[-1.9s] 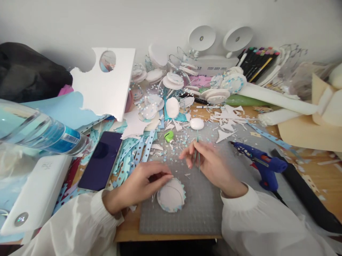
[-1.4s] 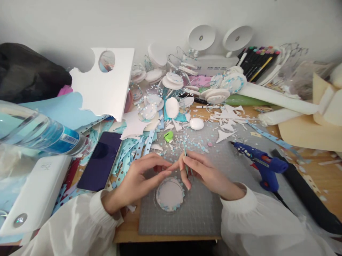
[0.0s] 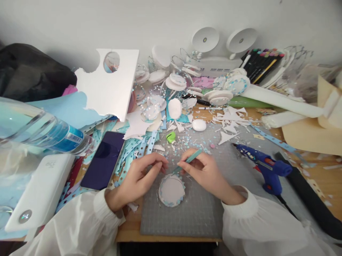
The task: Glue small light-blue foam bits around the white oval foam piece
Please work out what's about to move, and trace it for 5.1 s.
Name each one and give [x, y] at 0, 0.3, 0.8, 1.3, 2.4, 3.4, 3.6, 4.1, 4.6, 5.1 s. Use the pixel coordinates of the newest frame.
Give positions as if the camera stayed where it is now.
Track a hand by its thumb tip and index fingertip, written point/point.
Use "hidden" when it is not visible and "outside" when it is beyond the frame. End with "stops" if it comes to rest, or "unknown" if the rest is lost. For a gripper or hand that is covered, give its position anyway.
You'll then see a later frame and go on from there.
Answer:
teal tweezers: [188, 161] [195, 160] [196, 155] [210, 141] [202, 147] [190, 159] [205, 144] [202, 147] [193, 154] [190, 155]
white oval foam piece with blue trim and wire: [172, 191] [176, 185] [177, 182] [178, 193] [175, 198] stops
left hand: [162, 162]/[169, 165] [162, 161]/[170, 163] [172, 178]/[176, 170] [175, 187]/[181, 179] [161, 159]/[162, 163] [164, 164]/[163, 168] [158, 158]/[158, 164] [154, 153]/[150, 145] [144, 152]/[151, 149] [144, 157]/[152, 164]
right hand: [178, 164]/[183, 164] [190, 156]/[193, 161] [196, 150]/[197, 154] [204, 142]/[206, 138] [197, 151]/[199, 147] [189, 162]/[192, 160] [203, 146]/[204, 145] [195, 147]/[197, 147] [186, 154]/[188, 156] [184, 156]/[185, 157]

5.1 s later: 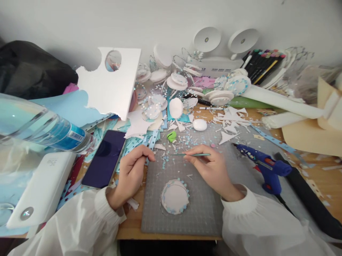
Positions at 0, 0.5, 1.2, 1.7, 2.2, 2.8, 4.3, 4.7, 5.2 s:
teal tweezers: [191, 154] [187, 160] [191, 155] [190, 155] [190, 155] [182, 189] [187, 159] [185, 164] [187, 158]
left hand: [145, 156]/[153, 162] [146, 156]/[154, 163] [166, 163]/[169, 159] [163, 160]/[166, 162] [163, 162]/[166, 164] [168, 166]/[167, 180] [149, 147]/[150, 168] [141, 146]/[133, 168] [143, 147]/[137, 168]
right hand: [185, 156]/[186, 156] [182, 160]/[182, 162] [191, 153]/[193, 153] [190, 156]/[192, 154] [189, 154]/[192, 154] [184, 187]/[174, 187] [180, 161]/[177, 159] [179, 166]/[176, 164] [183, 160]/[183, 158]

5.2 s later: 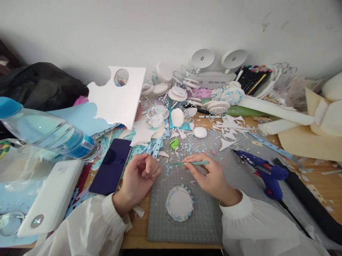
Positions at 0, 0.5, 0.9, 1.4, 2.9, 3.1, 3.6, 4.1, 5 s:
teal tweezers: [191, 164] [186, 168] [188, 162] [190, 160] [190, 158] [190, 157] [191, 157] [194, 156] [199, 151]
left hand: [149, 154]/[145, 173] [149, 154]/[146, 171] [150, 155]/[146, 171] [150, 154]/[146, 170] [172, 168]/[172, 165] [170, 167]/[171, 167] [169, 165]/[170, 166] [169, 165]/[170, 167] [161, 159]/[164, 158]
right hand: [186, 165]/[186, 164] [183, 170]/[181, 169] [185, 163]/[185, 162] [186, 160]/[187, 161] [191, 155]/[192, 156] [191, 155]/[192, 155] [192, 154]/[193, 154] [195, 154]/[196, 155] [201, 149]/[202, 150]

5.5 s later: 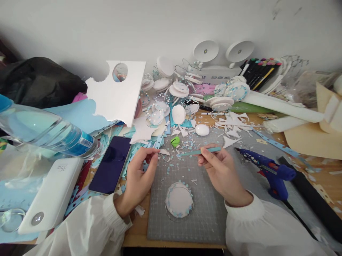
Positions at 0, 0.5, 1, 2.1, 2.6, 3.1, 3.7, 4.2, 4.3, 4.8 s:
teal tweezers: [199, 152] [204, 151] [198, 158] [209, 163] [167, 189] [154, 193] [156, 196] [161, 201] stops
blue hot glue gun: [270, 170] [270, 170] [270, 170] [270, 170] [270, 170] [265, 168] [255, 147] [215, 159] [216, 160] [216, 163]
left hand: [156, 156]/[160, 154] [178, 175]/[183, 169] [174, 168]/[174, 168] [172, 166]/[177, 178] [167, 163]/[164, 180] [169, 168]/[159, 185] [173, 174]/[162, 193] [178, 183]/[163, 200] stops
right hand: [202, 150]/[203, 150] [203, 149]/[204, 149] [198, 156]/[199, 157] [199, 163]/[197, 162] [188, 196]/[174, 199] [261, 182]/[269, 179] [239, 157]/[251, 163] [210, 167]/[217, 173] [209, 167]/[219, 174] [208, 169]/[218, 177]

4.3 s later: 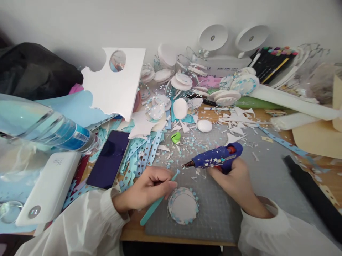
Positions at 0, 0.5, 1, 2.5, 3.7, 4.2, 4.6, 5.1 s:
teal tweezers: [159, 200] [159, 200] [159, 201] [159, 200] [202, 160] [197, 164] [197, 163] [196, 162]
blue hot glue gun: [217, 158] [218, 160] [217, 160] [281, 171] stops
left hand: [177, 182]/[161, 199] [176, 183]/[160, 200] [178, 184]/[160, 201] [172, 174]/[170, 194] [179, 184]/[175, 190] [176, 185]/[173, 191] stops
right hand: [210, 165]/[221, 172] [209, 167]/[219, 176] [208, 166]/[219, 176] [276, 175]/[303, 172] [199, 160]/[200, 164] [194, 166]/[195, 168] [193, 167]/[194, 169] [192, 163]/[194, 165]

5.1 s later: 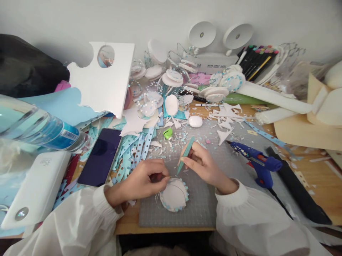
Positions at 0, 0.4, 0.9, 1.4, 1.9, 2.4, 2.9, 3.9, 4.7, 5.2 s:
teal tweezers: [185, 156] [184, 157] [184, 158] [193, 144] [200, 142] [195, 144] [196, 146] [191, 153] [189, 148] [192, 145]
white oval foam piece with blue trim and wire: [174, 195] [174, 194] [173, 192] [177, 189] [177, 189] [174, 190] stops
left hand: [168, 179]/[165, 185] [168, 179]/[165, 185] [170, 180]/[168, 188] [173, 178]/[170, 185] [172, 177]/[172, 180] [170, 170]/[156, 183] [166, 160]/[167, 162] [167, 162]/[166, 167] [167, 161]/[168, 164] [161, 150]/[159, 165]
right hand: [182, 157]/[184, 159] [181, 158]/[184, 160] [181, 158]/[183, 160] [192, 142]/[192, 142] [190, 143]/[194, 143] [186, 145]/[189, 146] [187, 148]/[194, 149] [183, 155]/[189, 155] [184, 149]/[191, 153] [188, 145]/[195, 147]

